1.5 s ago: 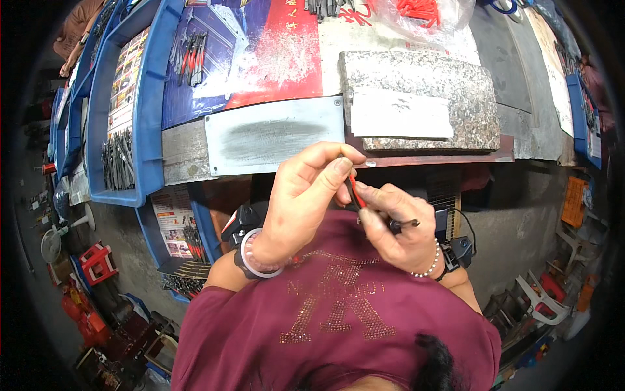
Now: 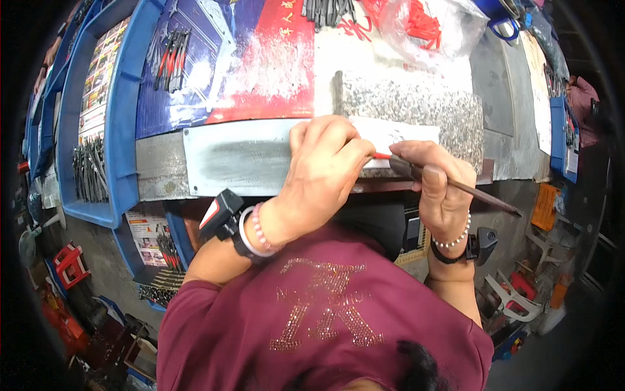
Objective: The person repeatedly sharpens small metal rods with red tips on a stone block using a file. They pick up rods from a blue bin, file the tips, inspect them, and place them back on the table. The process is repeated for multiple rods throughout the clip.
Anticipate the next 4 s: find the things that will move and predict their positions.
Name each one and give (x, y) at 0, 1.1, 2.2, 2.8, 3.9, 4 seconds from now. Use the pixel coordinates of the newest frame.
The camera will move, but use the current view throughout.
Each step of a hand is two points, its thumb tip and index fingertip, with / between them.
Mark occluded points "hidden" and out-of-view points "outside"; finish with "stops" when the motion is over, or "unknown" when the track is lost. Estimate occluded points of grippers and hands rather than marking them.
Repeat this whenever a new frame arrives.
screwdriver with black and red handle: (444, 180) (486, 194) (462, 204) (446, 205) (399, 213) (405, 206)
black metal tweezers with red grip: (383, 156) (387, 158) (388, 159) (392, 180) (383, 189) (382, 187)
left hand: (362, 160)/(367, 153) (351, 159)/(353, 152) (349, 157)/(352, 150) (343, 180)/(347, 176) (364, 206)/(373, 183) (364, 206)/(372, 183)
right hand: (411, 163)/(405, 158) (517, 204)/(465, 160) (470, 191)/(444, 183) (429, 197)/(421, 179) (376, 188)/(377, 187) (380, 187)/(378, 187)

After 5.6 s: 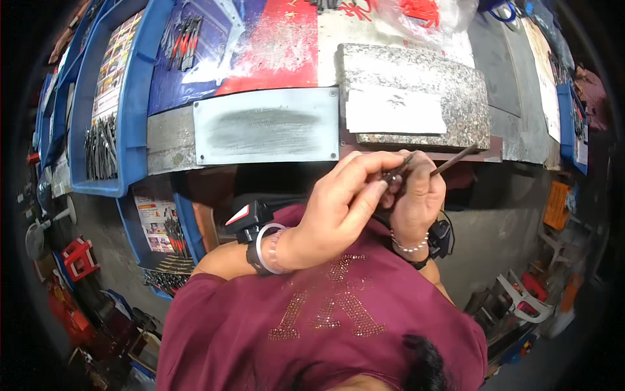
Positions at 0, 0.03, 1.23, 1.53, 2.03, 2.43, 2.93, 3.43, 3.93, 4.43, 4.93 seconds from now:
screwdriver with black and red handle: (436, 171) (438, 165) (426, 181) (400, 173) (358, 161) hidden hidden hidden hidden (383, 85) hidden
black metal tweezers with red grip: (393, 175) (392, 175) (377, 187) (358, 173) hidden hidden hidden hidden hidden hidden hidden
left hand: (377, 193)/(389, 157) (377, 192)/(390, 154) (366, 201)/(382, 159) (354, 185)/(368, 142) (199, 44)/(196, 37) (173, 33)/(160, 28) outside outside (271, 42)/(271, 21) (379, 12)/(381, 0) outside
right hand: (416, 162)/(397, 167) (414, 160)/(395, 166) (391, 168)/(386, 177) (366, 160)/(365, 163) (332, 169)/(325, 163) (245, 176)/(246, 162) (103, 116)/(115, 89) (54, 115)/(69, 81) (288, 182)/(274, 177) (367, 96)/(371, 107) (355, 83)/(362, 87)

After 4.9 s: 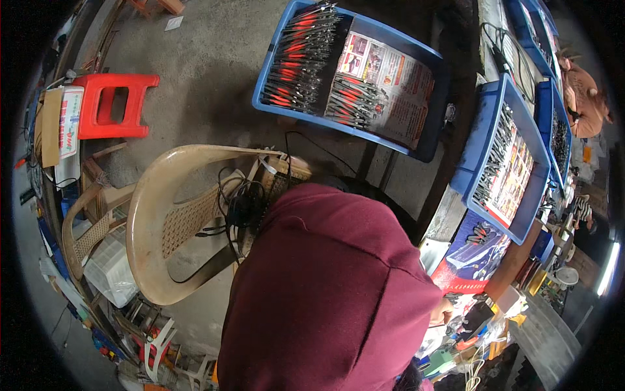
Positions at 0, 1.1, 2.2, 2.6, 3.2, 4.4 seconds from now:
screwdriver with black and red handle: hidden (380, 332) (365, 336) (403, 351) (417, 319) (374, 339)
black metal tweezers: hidden hidden hidden (470, 277) (437, 280) (383, 315)
left hand: (440, 322)/(445, 323) (455, 274)/(456, 276) (457, 273)/(463, 265) (468, 274)/(470, 266) (429, 287)/(434, 284) (397, 313)/(393, 313)
right hand: (415, 319)/(410, 317) (380, 319)/(377, 317) (369, 329)/(368, 325) (405, 343)/(402, 341) (409, 320)/(410, 321) (377, 327)/(380, 324)

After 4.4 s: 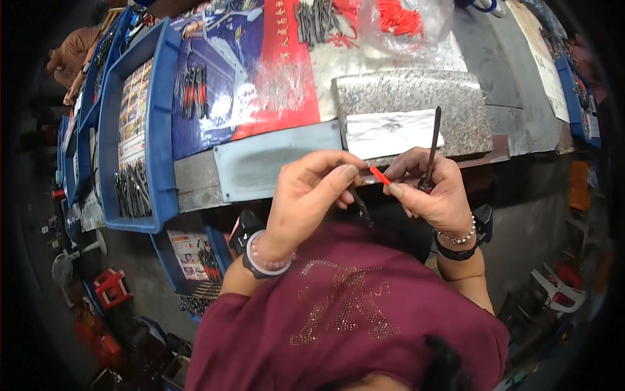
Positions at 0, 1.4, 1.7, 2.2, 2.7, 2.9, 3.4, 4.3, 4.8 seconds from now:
screwdriver with black and red handle: (429, 174) (401, 226) (395, 234) (397, 229) (404, 226) (401, 229) (390, 233) (504, 182) (438, 165)
black metal tweezers: (357, 198) (357, 208) (356, 206) (352, 204) (353, 212) (352, 210) (349, 204) (396, 145) (374, 147)
red plastic grip insert: (380, 176) (360, 201) (358, 204) (351, 197) (354, 198) (352, 196) (346, 193) (392, 145) (375, 147)
left hand: (346, 171)/(358, 164) (346, 175)/(361, 176) (343, 175)/(360, 177) (331, 172)/(349, 176) (329, 170)/(351, 174) (326, 170)/(348, 172) (328, 171)/(347, 175) (376, 152)/(375, 145) (357, 153)/(356, 146)
right hand: (393, 188)/(390, 177) (374, 219)/(362, 196) (368, 222)/(359, 197) (371, 211)/(361, 195) (374, 208)/(364, 191) (372, 210)/(364, 194) (360, 219)/(355, 200) (507, 191)/(467, 142) (401, 149)/(393, 142)

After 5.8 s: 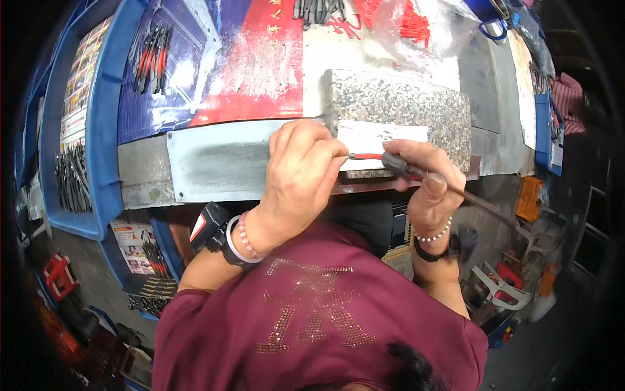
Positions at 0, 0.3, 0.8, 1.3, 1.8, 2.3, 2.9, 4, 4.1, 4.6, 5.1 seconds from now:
screwdriver with black and red handle: (444, 185) (471, 175) (410, 188) (479, 196) (467, 183) (443, 160) (464, 203) (409, 196) (409, 195) (403, 192) (401, 210)
black metal tweezers: (369, 156) (374, 157) (350, 153) (377, 158) (378, 157) (370, 155) (378, 157) (376, 192) (375, 193) (361, 199) (365, 198)
red plastic grip insert: (367, 156) (372, 156) (373, 157) (375, 157) (374, 157) (369, 155) (372, 156) (363, 198) (362, 198) (355, 202) hidden
left hand: (339, 159)/(340, 151) (338, 158)/(339, 152) (338, 158)/(341, 151) (337, 159)/(340, 152) (337, 158)/(340, 151) (336, 157)/(338, 149) (336, 158)/(339, 151) (341, 207)/(347, 195) (340, 208)/(347, 196) (332, 213)/(348, 196) (354, 214)/(364, 182)
right hand: (441, 178)/(417, 150) (490, 167)/(441, 146) (419, 178)/(384, 145) (465, 174)/(433, 152) (482, 173)/(436, 159) (424, 143)/(407, 143) (480, 191)/(440, 186) (385, 186)/(372, 180) (386, 185)/(372, 179) (391, 179)/(366, 177) (364, 205)/(366, 199)

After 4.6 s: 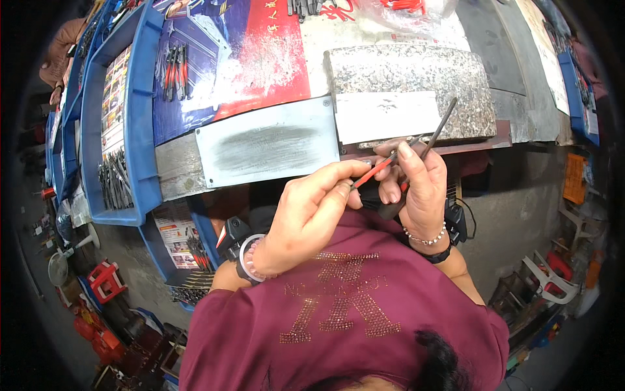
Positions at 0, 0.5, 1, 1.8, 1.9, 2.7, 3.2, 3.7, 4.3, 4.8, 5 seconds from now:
screwdriver with black and red handle: (421, 158) (419, 177) (422, 177) (426, 184) (427, 176) (418, 180) (427, 175) (402, 198) (424, 196) (439, 180) (417, 195)
black metal tweezers: (377, 169) (379, 167) (389, 174) (392, 171) (393, 169) (383, 167) (380, 173) (377, 168) (391, 182) (387, 183) (377, 180)
left hand: (347, 185)/(364, 168) (369, 184)/(376, 151) (378, 193)/(386, 163) (379, 188)/(382, 167) (379, 189)/(383, 169) (373, 187)/(371, 166) (369, 194)/(372, 171) (367, 189)/(367, 167) (380, 200)/(390, 167) (384, 201)/(386, 171) (372, 194)/(376, 160)
right hand: (405, 146)/(381, 148) (378, 173)/(381, 168) (388, 171)/(387, 175) (393, 162)/(396, 170) (401, 160)/(396, 171) (371, 172)/(383, 168) (393, 168)/(381, 168) (372, 178)/(381, 167) (384, 182)/(392, 173) (422, 171)/(397, 177) (375, 186)/(383, 180)

